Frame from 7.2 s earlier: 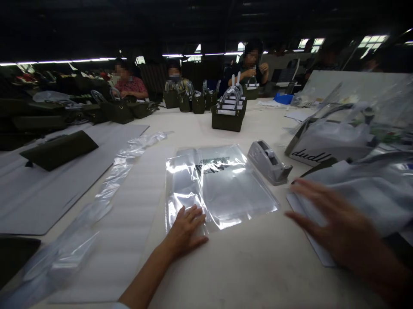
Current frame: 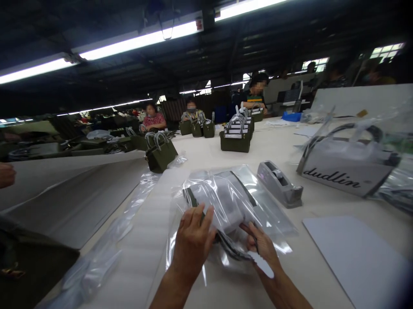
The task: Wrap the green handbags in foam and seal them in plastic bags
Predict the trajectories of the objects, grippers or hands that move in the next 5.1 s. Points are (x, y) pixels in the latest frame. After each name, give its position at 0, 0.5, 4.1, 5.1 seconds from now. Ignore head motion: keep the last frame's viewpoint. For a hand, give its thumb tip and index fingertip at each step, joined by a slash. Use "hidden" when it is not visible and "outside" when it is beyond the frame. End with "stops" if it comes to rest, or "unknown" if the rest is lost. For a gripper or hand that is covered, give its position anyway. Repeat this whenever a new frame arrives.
green handbag wrapped in foam: (218, 210) (225, 213) (224, 201) (224, 201)
clear printed plastic bag: (213, 219) (220, 223) (216, 213) (216, 213)
white cardboard sheet with brown back: hidden hidden (361, 254) (375, 246)
left hand: (212, 226)/(215, 208) (200, 224)/(203, 210) outside/(315, 281) (381, 304)/(367, 276)
right hand: (248, 222)/(246, 227) (253, 223)/(250, 227) (366, 230)/(392, 226) (406, 224)/(399, 218)

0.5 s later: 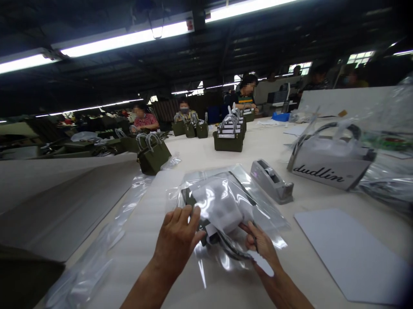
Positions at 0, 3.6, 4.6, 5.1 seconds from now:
green handbag wrapped in foam: (221, 213) (219, 200) stops
clear printed plastic bag: (216, 223) (212, 213) stops
white cardboard sheet with brown back: hidden (346, 243) (358, 235) (337, 281)
left hand: (196, 226)/(199, 211) (307, 308)/(307, 273) (366, 288)/(352, 263) (294, 268)/(282, 254)
right hand: (248, 221)/(245, 225) (349, 220)/(371, 215) (382, 213)/(376, 207) unknown

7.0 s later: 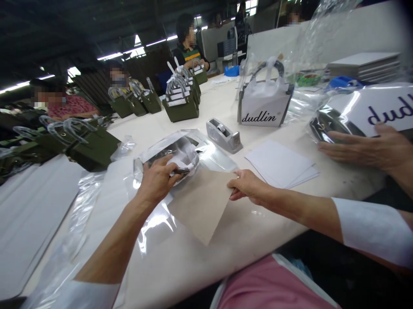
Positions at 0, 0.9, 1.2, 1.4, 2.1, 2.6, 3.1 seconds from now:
green handbag wrapped in foam: (169, 161) (169, 160) (166, 162) (167, 169) (167, 169) (138, 147) (163, 171)
clear printed plastic bag: (168, 180) (166, 186) (161, 181) (156, 182) (154, 176) (119, 144) (116, 160)
white cardboard sheet: (165, 148) (163, 147) (158, 150) (157, 156) (157, 156) (138, 159) (91, 167)
white cardboard sheet with brown back: (201, 202) (184, 186) hidden hidden hidden hidden hidden
left hand: (180, 174)/(179, 172) (180, 175)/(179, 173) (183, 186)/(184, 182) (185, 204)/(189, 192) (174, 195)/(180, 191) (101, 108)/(108, 114) (86, 23)/(117, 51)
right hand: (228, 186)/(225, 178) (203, 168)/(204, 168) unknown

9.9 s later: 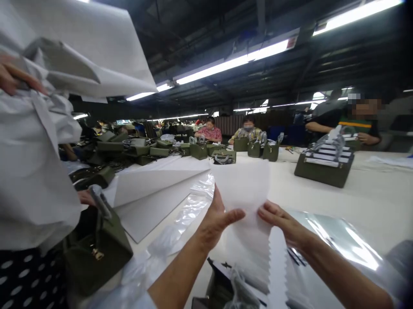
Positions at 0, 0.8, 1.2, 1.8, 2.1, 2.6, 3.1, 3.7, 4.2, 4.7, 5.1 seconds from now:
green handbag with wrapped handles: (248, 294) outside outside outside outside outside outside outside stops
long white foam sheet: (242, 206) (296, 263) (298, 298) outside outside (245, 264) hidden outside outside outside outside
left hand: (244, 211)/(229, 185) outside outside/(276, 295) outside outside outside outside outside/(394, 230) unknown
right hand: (257, 209)/(245, 202) (317, 276)/(308, 280) unknown

